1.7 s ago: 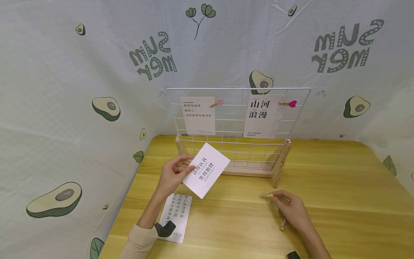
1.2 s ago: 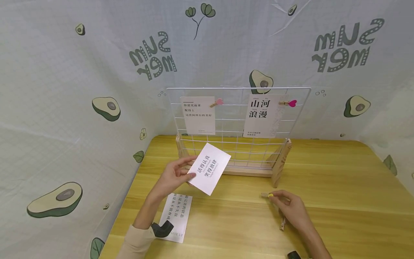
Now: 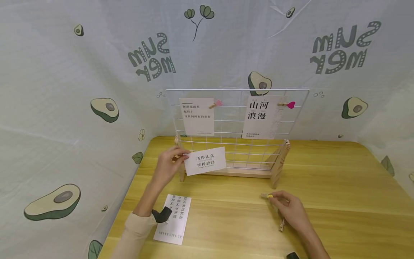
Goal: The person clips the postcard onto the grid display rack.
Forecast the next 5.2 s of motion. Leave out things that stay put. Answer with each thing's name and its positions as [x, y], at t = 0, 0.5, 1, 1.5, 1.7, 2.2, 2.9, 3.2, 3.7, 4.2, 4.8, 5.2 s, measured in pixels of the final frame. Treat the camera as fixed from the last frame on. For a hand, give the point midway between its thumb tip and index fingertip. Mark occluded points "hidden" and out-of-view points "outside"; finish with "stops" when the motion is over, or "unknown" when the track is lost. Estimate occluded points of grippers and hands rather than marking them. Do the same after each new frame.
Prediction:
white postcard with two lines of Chinese text: [205, 161] [206, 154] [205, 152] stops
wooden clip with yellow heart: [267, 196] [267, 196] [266, 196] [267, 196] [267, 196] [263, 195] [229, 154] [226, 145] stops
left hand: [196, 157] [198, 148] [197, 145] [196, 145] [196, 144] [195, 141] stops
right hand: [278, 199] [278, 200] [278, 199] [278, 199] [278, 198] [274, 196] [240, 156] [237, 146] [236, 143] stops

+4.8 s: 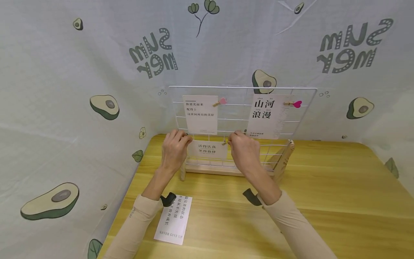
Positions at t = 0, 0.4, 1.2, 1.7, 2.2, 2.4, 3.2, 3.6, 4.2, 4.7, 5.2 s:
white "Never Give Up" postcard: [173, 219] [173, 219] [173, 219] [173, 219] [173, 219] [174, 219] [181, 214] [181, 215] [186, 209] [196, 189] [203, 187]
small wooden clip with pale decoration: [284, 227] [284, 227] [284, 227] [284, 227] [284, 227] [284, 228] hidden hidden [267, 208] [266, 213] [262, 211]
left hand: [199, 139] [198, 139] [197, 152] [185, 180] [180, 197] [180, 199] [185, 203] [185, 203] [189, 191] [195, 173] [199, 173]
right hand: [237, 142] [236, 142] [243, 149] [268, 176] [286, 209] [289, 217] [278, 220] [278, 220] [274, 210] [271, 210] [272, 207]

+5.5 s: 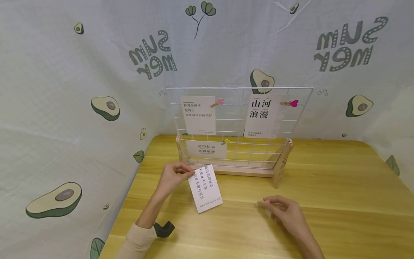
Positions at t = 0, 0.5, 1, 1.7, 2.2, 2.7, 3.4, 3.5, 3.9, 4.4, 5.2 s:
white "Never Give Up" postcard: [205, 188] [214, 189] [224, 189] [235, 185] [242, 166] [249, 162] [255, 155] stops
small wooden clip with pale decoration: [261, 204] [263, 201] [265, 198] [268, 196] [271, 195] [264, 198] [262, 199] [262, 199] [261, 198] [274, 171] [275, 145]
left hand: [201, 173] [203, 175] [212, 175] [225, 176] [227, 170] [235, 168] [242, 162] [242, 162] [242, 162] [244, 161] [244, 158]
right hand: [273, 203] [275, 203] [278, 200] [279, 199] [280, 196] [276, 200] [274, 203] [274, 203] [273, 200] [287, 176] [289, 147]

